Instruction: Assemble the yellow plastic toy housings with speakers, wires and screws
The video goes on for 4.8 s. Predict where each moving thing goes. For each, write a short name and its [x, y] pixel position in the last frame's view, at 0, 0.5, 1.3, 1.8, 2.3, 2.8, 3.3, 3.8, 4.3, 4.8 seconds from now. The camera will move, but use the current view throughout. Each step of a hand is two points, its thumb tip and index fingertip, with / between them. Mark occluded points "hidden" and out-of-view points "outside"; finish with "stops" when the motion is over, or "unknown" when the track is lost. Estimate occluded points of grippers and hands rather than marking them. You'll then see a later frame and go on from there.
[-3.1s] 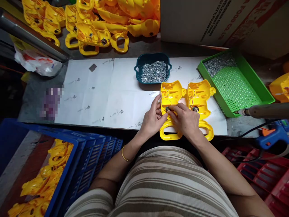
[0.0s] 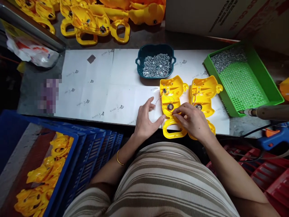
left hand: [162, 116]/[153, 97] [170, 123]/[162, 99] [169, 124]/[160, 98] [170, 119]/[159, 96] [163, 101]/[164, 95] [167, 101]/[166, 97] [182, 98]/[177, 77] [177, 93]/[180, 85] [173, 92]/[174, 88] [175, 94]/[175, 90]
right hand: [175, 114]/[173, 114] [174, 116]/[172, 115] [180, 125]/[173, 114] [179, 124]/[172, 117] [169, 90]/[164, 88] [176, 88]/[171, 87] [174, 90]/[176, 88] [180, 89]/[178, 82] [184, 95]/[174, 91] unknown

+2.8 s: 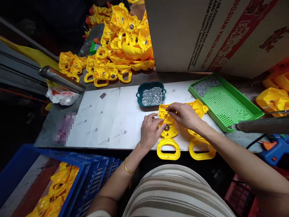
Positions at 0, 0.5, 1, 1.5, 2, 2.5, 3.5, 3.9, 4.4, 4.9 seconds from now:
left hand: [164, 124]/[163, 120] [176, 120]/[169, 104] [171, 116]/[173, 110] [168, 115]/[169, 112] [171, 116]/[170, 113] [165, 115]/[164, 112] [170, 119]/[171, 116] [170, 120]/[171, 117] [171, 120]/[172, 116] [169, 118]/[170, 116]
right hand: [170, 112]/[166, 111] [169, 114]/[170, 113] [173, 113]/[171, 107] [175, 119]/[167, 116] unknown

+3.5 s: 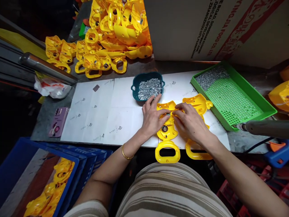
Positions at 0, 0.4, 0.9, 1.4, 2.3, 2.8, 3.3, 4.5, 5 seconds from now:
grey electric screwdriver: [269, 128] [269, 128] [269, 128] [269, 128] hidden outside outside [243, 108] [232, 104]
left hand: [168, 115]/[169, 112] [168, 116]/[169, 113] [168, 116]/[170, 112] [167, 114]/[168, 112] [169, 116]/[169, 113] [172, 118]/[171, 114] [172, 118]/[171, 115] [171, 119]/[173, 116] [171, 120]/[173, 118]
right hand: [176, 116]/[173, 114] [174, 115]/[171, 113] [175, 115]/[171, 113] outside outside outside/[282, 86] outside/[279, 91] [192, 116]/[192, 105] [186, 113]/[186, 103]

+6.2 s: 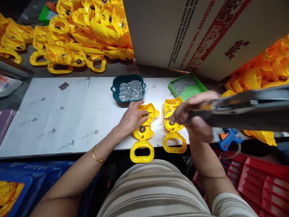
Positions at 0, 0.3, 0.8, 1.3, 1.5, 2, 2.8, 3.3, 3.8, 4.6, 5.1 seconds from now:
grey electric screwdriver: [242, 113] [249, 113] [251, 121] [253, 144] stops
left hand: [146, 116]/[148, 114] [152, 115]/[152, 111] [166, 113]/[163, 116] [171, 110]/[171, 112] [172, 111]/[172, 113] [174, 108]/[174, 111] [171, 120]/[166, 115] [169, 119]/[173, 109] [175, 111]/[174, 109] [172, 111]/[174, 109] [172, 111]/[173, 109]
right hand: [192, 119]/[191, 105] [217, 113]/[219, 105] [229, 135]/[213, 106] [180, 112]/[178, 109] [177, 110]/[177, 111] [180, 105]/[180, 110] [178, 108]/[178, 112] [178, 110]/[177, 113] [177, 109]/[178, 114] [180, 108]/[176, 109] [180, 110]/[177, 112]

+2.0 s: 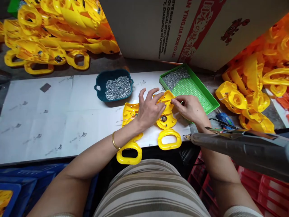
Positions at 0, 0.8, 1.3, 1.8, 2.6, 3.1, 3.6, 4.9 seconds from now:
yellow plastic toy housing half: [166, 118] [168, 118] [165, 119] [165, 121] [164, 121] [161, 121] stops
grey electric screwdriver: [244, 146] [244, 146] [244, 146] [244, 146] [244, 146] [244, 146] [244, 146] [254, 84]
left hand: [164, 105]/[165, 108] [162, 118]/[157, 113] [160, 118]/[163, 106] [166, 108]/[166, 105] [163, 108]/[165, 106] [164, 108]/[165, 106] stops
right hand: [171, 102]/[171, 107] [169, 105]/[169, 109] [169, 107]/[169, 110] [168, 106]/[169, 112] [171, 105]/[168, 105] [171, 107]/[169, 109] [198, 101]/[182, 104] [206, 90]/[207, 86]

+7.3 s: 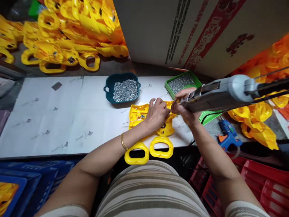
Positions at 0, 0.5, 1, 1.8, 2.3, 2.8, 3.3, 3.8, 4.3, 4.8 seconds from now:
yellow plastic toy housing half: [138, 128] [139, 129] [147, 125] stops
grey electric screwdriver: [227, 111] [250, 131] [232, 114] [225, 154] [222, 159] [223, 161] [240, 185] [231, 181] [226, 172] [222, 172]
left hand: [169, 113]/[168, 114] [152, 137]/[156, 119] [152, 136]/[154, 115] [130, 95]/[130, 89] [130, 98]/[131, 92] [127, 90]/[130, 90] [159, 140]/[162, 135] [161, 142]/[166, 138] stops

